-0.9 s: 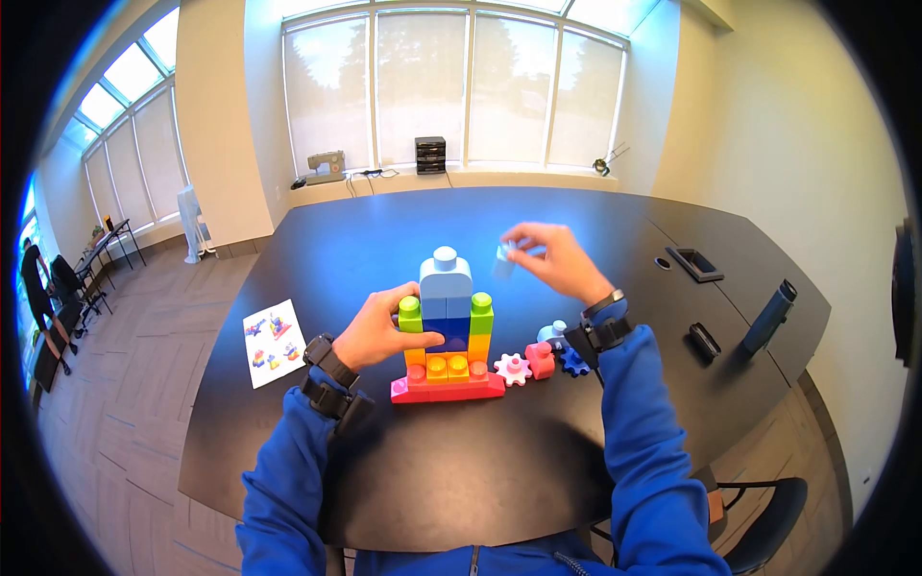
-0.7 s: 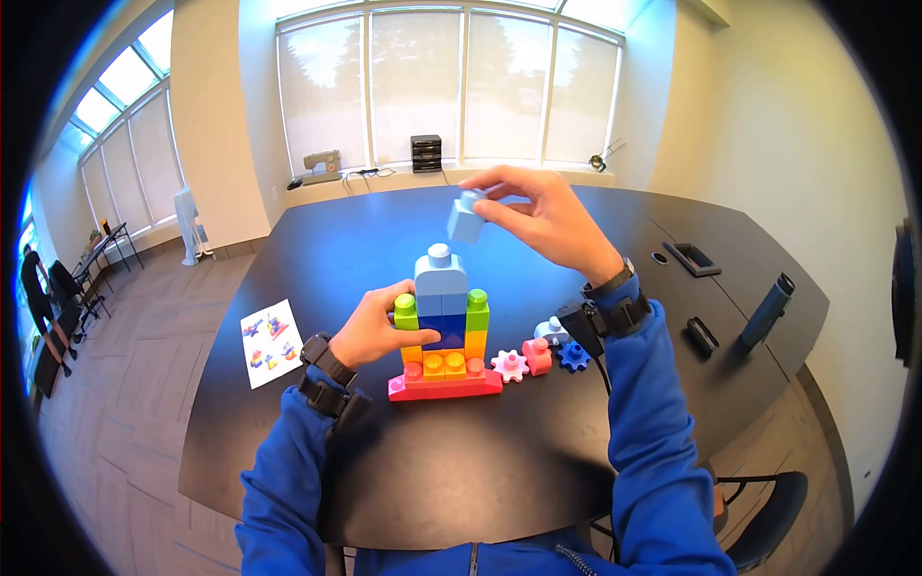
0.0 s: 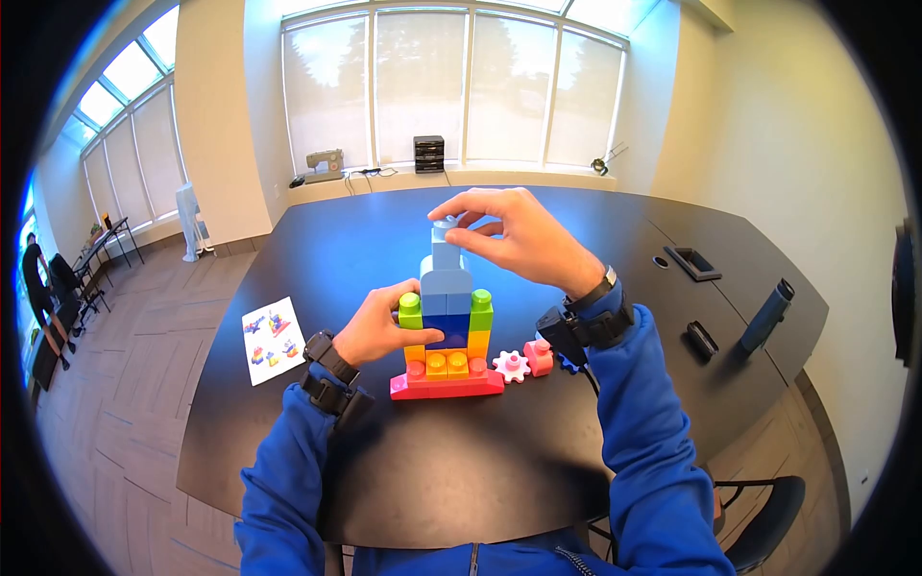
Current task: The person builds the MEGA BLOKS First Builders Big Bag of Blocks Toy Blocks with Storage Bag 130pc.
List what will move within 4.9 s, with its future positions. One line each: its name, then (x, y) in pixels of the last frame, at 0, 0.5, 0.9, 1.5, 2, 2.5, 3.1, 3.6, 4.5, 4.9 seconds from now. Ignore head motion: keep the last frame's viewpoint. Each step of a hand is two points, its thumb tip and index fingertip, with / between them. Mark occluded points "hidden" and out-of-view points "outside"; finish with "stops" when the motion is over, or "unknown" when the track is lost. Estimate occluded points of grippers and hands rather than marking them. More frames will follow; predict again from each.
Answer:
light blue rounded block with peg: (553, 332) (553, 332) (553, 332) (493, 331) (417, 357) stops
coral pink rounded block with peg: (539, 357) (539, 357) (539, 357) (539, 357) (539, 357) (539, 357) (537, 357) (480, 350) (461, 356) (465, 355)
right hand: (448, 232)/(435, 214) (530, 257)/(516, 233) (567, 320)/(554, 306) (518, 326)/(515, 308) (433, 356)/(428, 350) (455, 357)/(438, 342) (544, 342)/(536, 335) (490, 341)/(500, 333) (468, 352)/(471, 344) (522, 332)/(515, 325)

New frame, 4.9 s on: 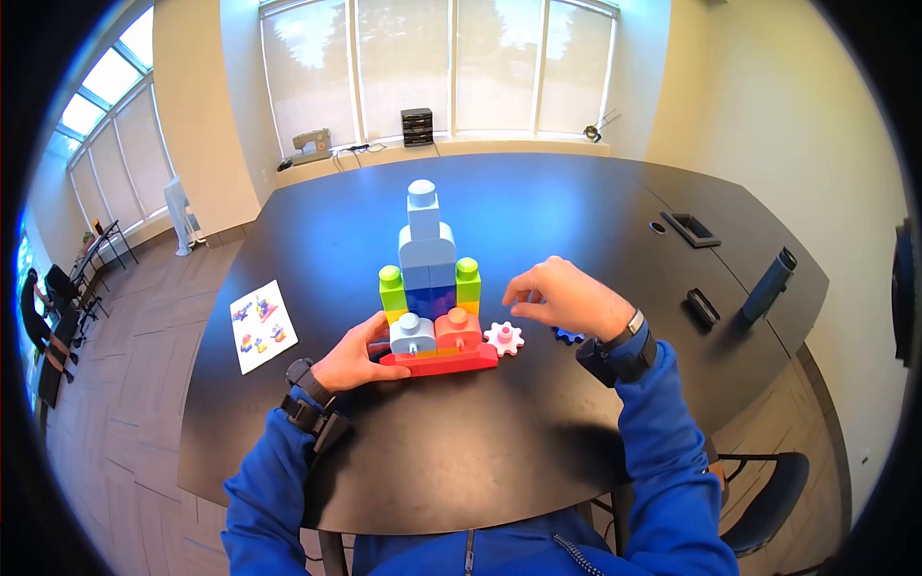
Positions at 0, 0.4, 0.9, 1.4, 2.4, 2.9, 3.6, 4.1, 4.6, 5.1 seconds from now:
small light blue square block: (422, 209) (416, 200) (412, 198) stops
light blue rounded block with peg: (412, 334) (409, 324) (412, 320) (411, 321) (406, 310) (407, 309) (407, 310) (407, 308) (410, 312) (412, 315)
coral pink rounded block with peg: (457, 331) (452, 315) (452, 307) (451, 301) (450, 304) (451, 303) (450, 303) (446, 297) stops
dark blue gear: (568, 334) (570, 330) (469, 342) (422, 335) (413, 326) (414, 325) (413, 325) (413, 326) (418, 328) (421, 330)
pale pink gear: (504, 338) (504, 338) (504, 338) (504, 338) (504, 338) (504, 341) (473, 329) (450, 318) stops
multicolored block tower with red base: (431, 301) (426, 291) stops
right hand: (515, 305)/(507, 298) (569, 321)/(559, 305) (483, 348)/(492, 328) (432, 350)/(447, 338) (506, 322)/(504, 309) (507, 330)/(500, 331) (491, 337)/(499, 322) (459, 328)/(473, 314) (458, 321)/(470, 311) (457, 320)/(467, 308)

